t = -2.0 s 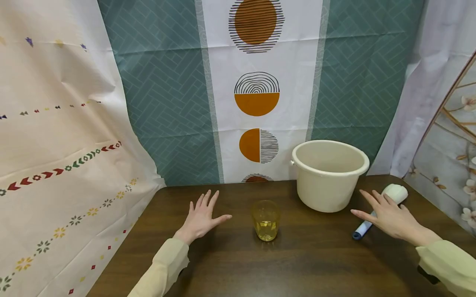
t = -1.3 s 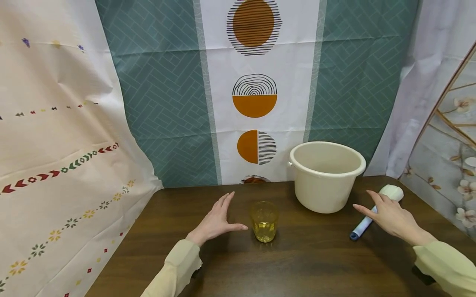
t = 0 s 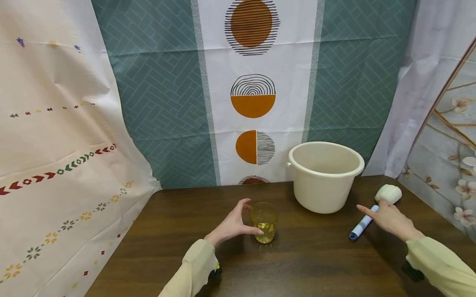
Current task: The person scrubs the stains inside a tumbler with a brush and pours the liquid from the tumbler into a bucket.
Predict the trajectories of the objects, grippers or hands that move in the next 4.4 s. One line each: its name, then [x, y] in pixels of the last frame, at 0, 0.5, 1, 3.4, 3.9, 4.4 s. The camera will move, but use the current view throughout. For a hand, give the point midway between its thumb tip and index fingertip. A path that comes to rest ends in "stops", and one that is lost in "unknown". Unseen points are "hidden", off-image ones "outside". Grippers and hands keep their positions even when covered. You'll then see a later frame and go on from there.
sponge-head cup brush with blue handle: [375, 213] [375, 213] [375, 213] hidden hidden [389, 176]
right hand: [371, 205] [370, 207] [365, 214] unknown

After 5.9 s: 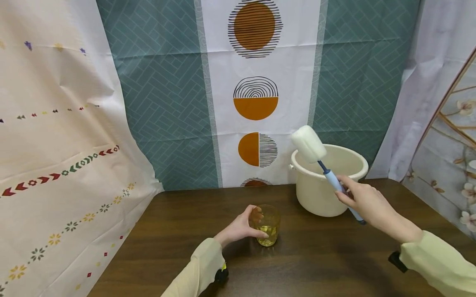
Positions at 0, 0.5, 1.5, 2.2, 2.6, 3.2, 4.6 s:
sponge-head cup brush with blue handle: [328, 173] [319, 181] [313, 192] [316, 194] [311, 194] [298, 194] [278, 198]
right hand: [334, 189] [330, 194] [330, 198] [322, 193] [317, 191] [302, 188] [278, 190]

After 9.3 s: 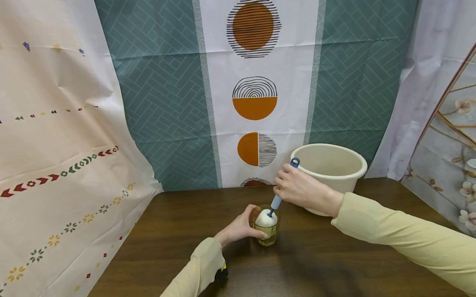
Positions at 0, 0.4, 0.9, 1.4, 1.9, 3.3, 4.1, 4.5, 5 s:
sponge-head cup brush with blue handle: [278, 197] [279, 192] [281, 190] [280, 191] [281, 189] stops
right hand: [279, 189] [281, 185] [284, 182] [282, 181] [283, 179] [290, 176] stops

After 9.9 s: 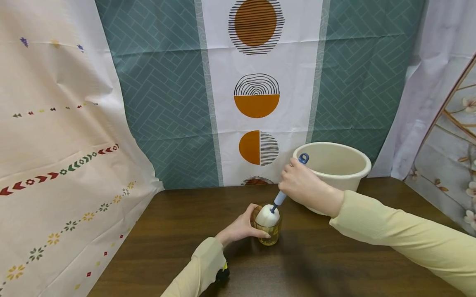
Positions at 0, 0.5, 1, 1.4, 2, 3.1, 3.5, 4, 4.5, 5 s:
right hand: [287, 185] [284, 188] [282, 188] [282, 188] [282, 188] [290, 185] [292, 185] [294, 182] stops

